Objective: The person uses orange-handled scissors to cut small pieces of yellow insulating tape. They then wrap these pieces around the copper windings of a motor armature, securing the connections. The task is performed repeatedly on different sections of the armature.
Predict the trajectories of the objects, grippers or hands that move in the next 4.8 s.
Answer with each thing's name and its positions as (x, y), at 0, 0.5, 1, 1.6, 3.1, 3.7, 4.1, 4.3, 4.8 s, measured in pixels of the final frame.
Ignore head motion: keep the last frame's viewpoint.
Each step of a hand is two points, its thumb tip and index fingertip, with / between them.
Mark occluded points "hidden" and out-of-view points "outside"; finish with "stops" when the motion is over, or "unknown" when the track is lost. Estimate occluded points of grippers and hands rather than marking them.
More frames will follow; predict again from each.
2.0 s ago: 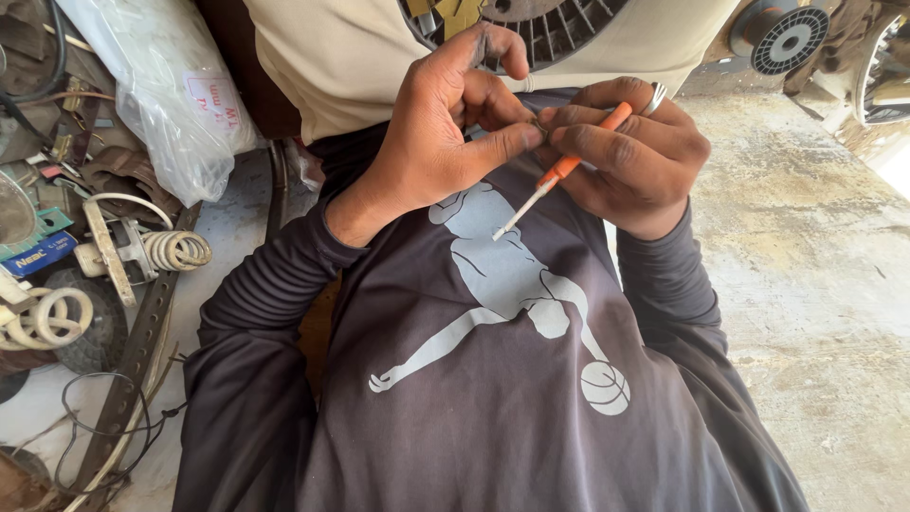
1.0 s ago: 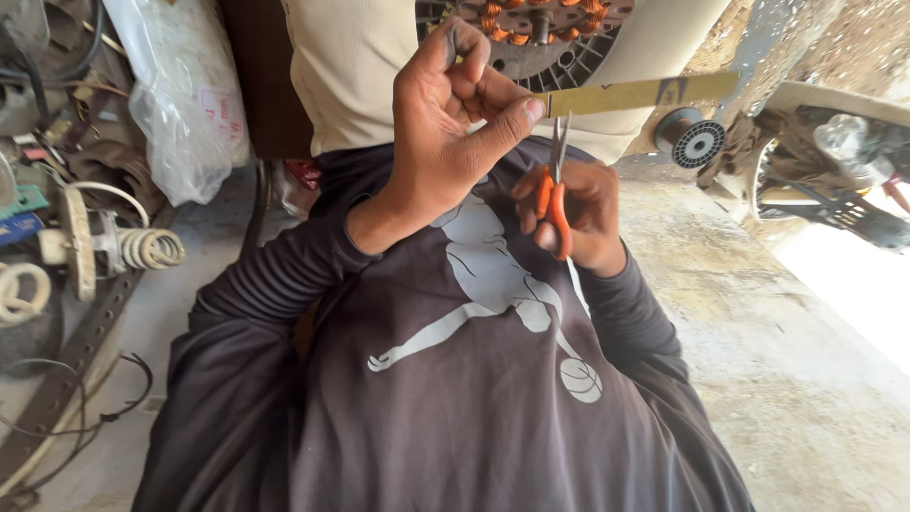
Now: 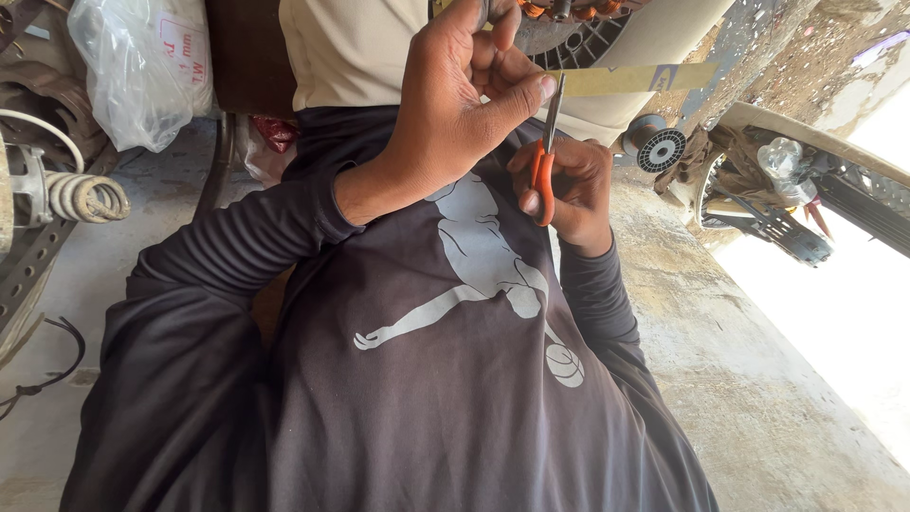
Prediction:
orange-handled scissors: (545, 159) (536, 156) (566, 157) (638, 67) (647, 59) stops
long yellow insulating strip: (633, 78) (611, 80) (598, 67) stops
small yellow insulating piece: hidden hidden hidden hidden (523, 76) (566, 107) (597, 130) (592, 138) (605, 148)
left hand: (545, 80)/(520, 36) (537, 80)/(523, 19) (513, 81)/(496, 52) (465, 47)/(508, 15) (514, 71)/(507, 26) (571, 117)/(552, 123) (605, 134)/(593, 126) (607, 137)/(602, 126) (611, 146)/(613, 135)
right hand: (518, 199)/(515, 168) (515, 195)/(513, 175) (549, 188)/(536, 162) (638, 70)/(675, 66) (607, 94)/(616, 93) (603, 132)/(622, 135) (593, 140)/(603, 130) (599, 146)/(596, 136) (616, 154)/(600, 146)

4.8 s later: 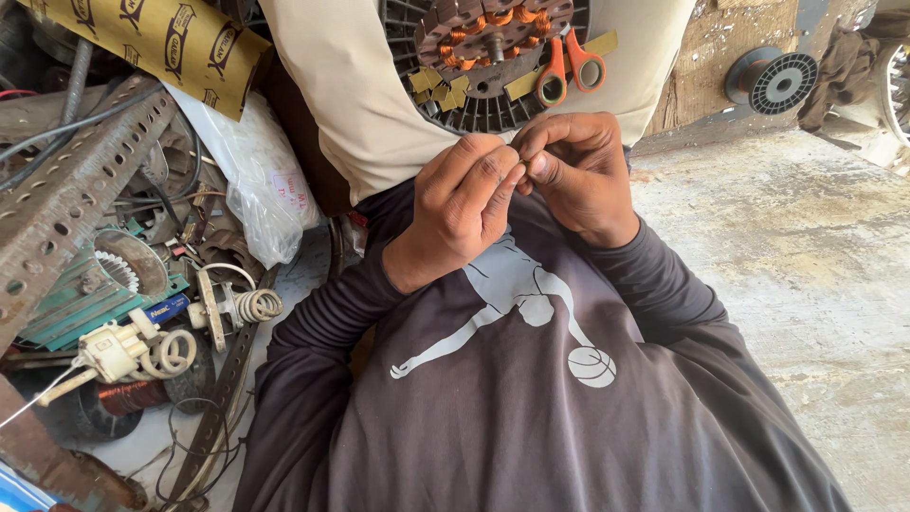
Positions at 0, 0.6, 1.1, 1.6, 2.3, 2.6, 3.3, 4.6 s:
small yellow insulating piece: (522, 161) (524, 161) (514, 154) (523, 140) (532, 149) (537, 151) (519, 149) (514, 101)
left hand: (520, 160)/(514, 151) (527, 159)/(518, 152) (508, 140)/(508, 139) (516, 149)/(518, 139) (526, 140)/(517, 140) (534, 152)/(524, 142) (513, 150)/(510, 134) (528, 106)/(506, 82)
right hand: (538, 161)/(530, 157) (535, 159)/(533, 157) (511, 162)/(521, 150) (534, 143)/(538, 118) (540, 153)/(540, 141) (536, 147)/(545, 141) (527, 156)/(535, 143) (533, 95)/(536, 84)

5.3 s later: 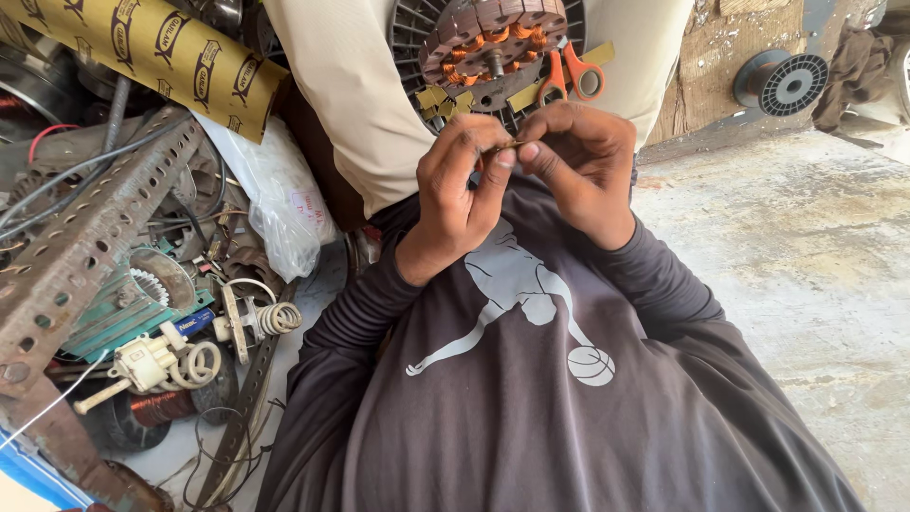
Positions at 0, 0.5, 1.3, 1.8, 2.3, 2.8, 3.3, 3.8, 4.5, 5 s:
small yellow insulating piece: (513, 145) (521, 158) (526, 167) (513, 154) (514, 148) (514, 152) (510, 148) (517, 148) (532, 105) (516, 55)
left hand: (507, 146)/(502, 142) (513, 155)/(507, 155) (523, 170)/(513, 162) (505, 156)/(500, 150) (507, 151)/(499, 143) (509, 152)/(504, 149) (508, 150)/(504, 146) (515, 137)/(500, 136) (513, 112)/(490, 84) (476, 52)/(477, 10)
right hand: (526, 148)/(527, 144) (533, 161)/(527, 154) (534, 161)/(532, 162) (529, 158)/(523, 150) (522, 149)/(525, 142) (519, 153)/(524, 146) (518, 143)/(521, 143) (518, 149)/(528, 139) (549, 103)/(545, 92) (526, 50)/(527, 47)

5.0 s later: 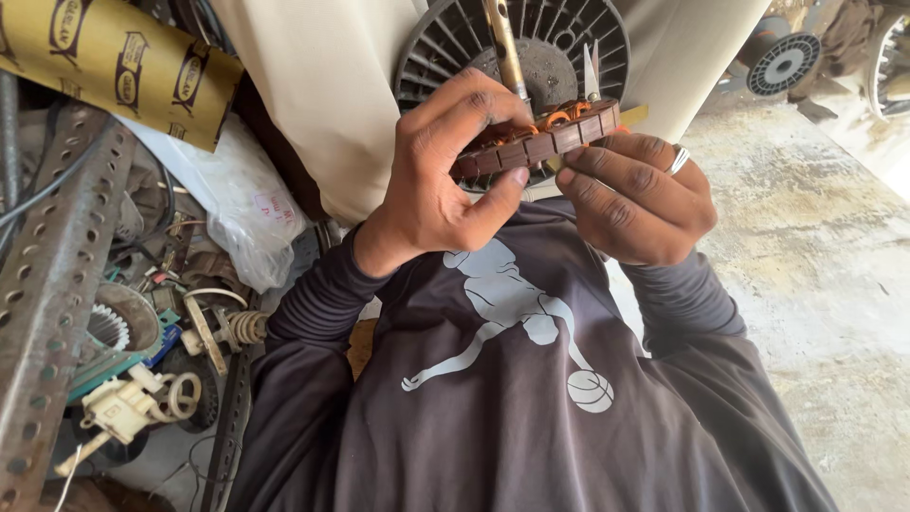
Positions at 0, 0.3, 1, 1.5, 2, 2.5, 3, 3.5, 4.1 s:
small yellow insulating piece: (555, 165) (548, 158) (538, 159) (537, 159) hidden hidden hidden hidden hidden
motor armature with copper windings: (537, 141) (534, 134) (534, 131) (534, 131) (531, 132) (523, 132) (532, 120) (532, 123) (520, 115)
left hand: (513, 165)/(518, 124) (514, 161)/(514, 125) (519, 154)/(516, 128) (521, 154)/(515, 130) (520, 152)/(517, 124) (512, 152)/(507, 123) (529, 158)/(513, 102) (528, 160)/(522, 125) (524, 154)/(506, 130)
right hand: (565, 158)/(568, 164) (568, 154)/(565, 159) (556, 149)/(550, 146) (573, 154)/(548, 145) (560, 139)/(548, 142) (534, 144)/(532, 137) (567, 159)/(596, 127) (564, 168)/(607, 148) (540, 156)/(551, 130)

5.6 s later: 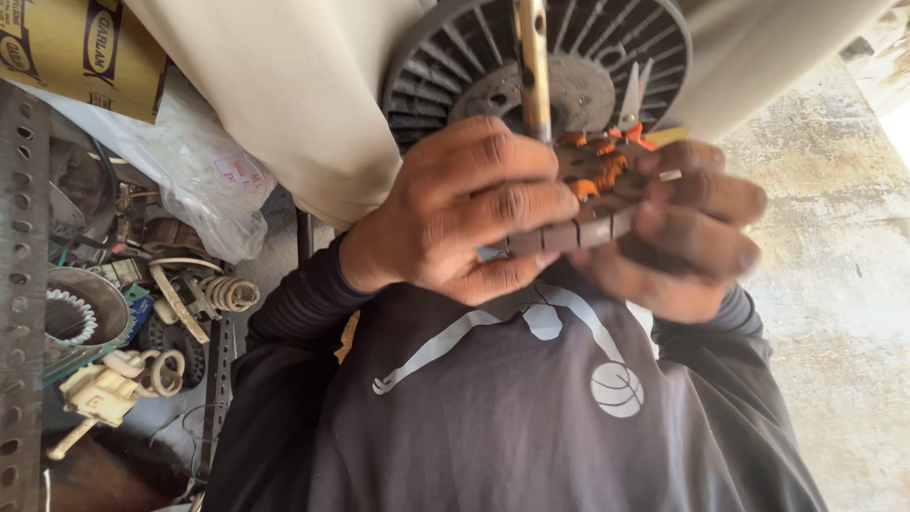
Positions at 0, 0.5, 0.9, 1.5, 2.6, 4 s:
small yellow insulating piece: hidden hidden hidden (484, 267) (537, 309) (537, 299)
motor armature with copper windings: (566, 196) (556, 226) (534, 242) stops
left hand: (561, 251)/(574, 198) (569, 270)/(566, 224) (457, 316)/(423, 284) (442, 278)/(436, 266) (535, 321)/(530, 321) (537, 310)/(520, 293)
right hand: (542, 243)/(581, 263) (587, 227)/(637, 251) (621, 229)/(655, 240) (493, 262)/(493, 269) (548, 305)/(545, 287) (551, 301)/(560, 292)

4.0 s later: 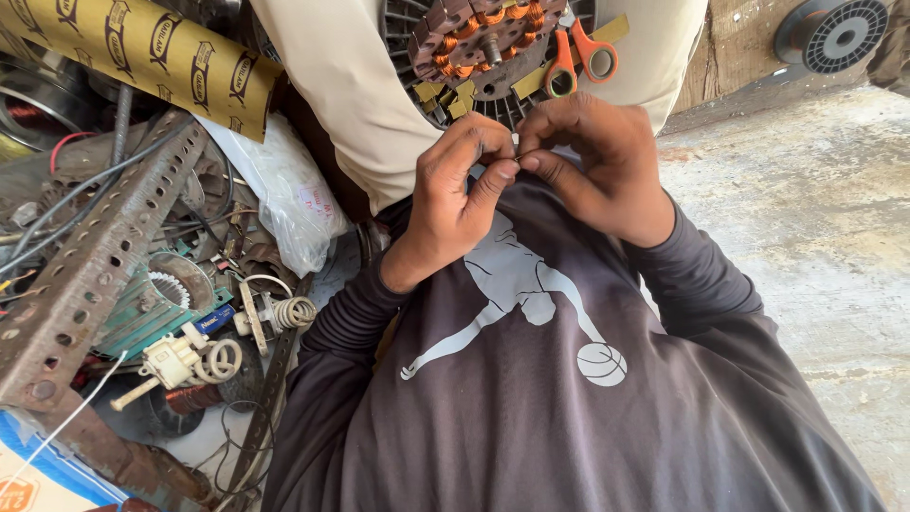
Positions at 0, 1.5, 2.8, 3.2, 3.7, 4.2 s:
small yellow insulating piece: (516, 151) (514, 154) (496, 61) (487, 62) hidden hidden
motor armature with copper windings: (486, 28) (486, 28) (473, 30) (469, 29) (463, 19) (466, 20)
left hand: (517, 159)/(503, 155) (514, 150)/(504, 148) (457, 61)/(451, 18) (461, 60)/(453, 19) (461, 50)/(447, 17) (456, 55)/(443, 1)
right hand: (531, 153)/(534, 133) (521, 151)/(522, 145) (504, 52)/(505, 59) (501, 48)/(495, 47) (479, 38)/(480, 30) (479, 57)/(486, 36)

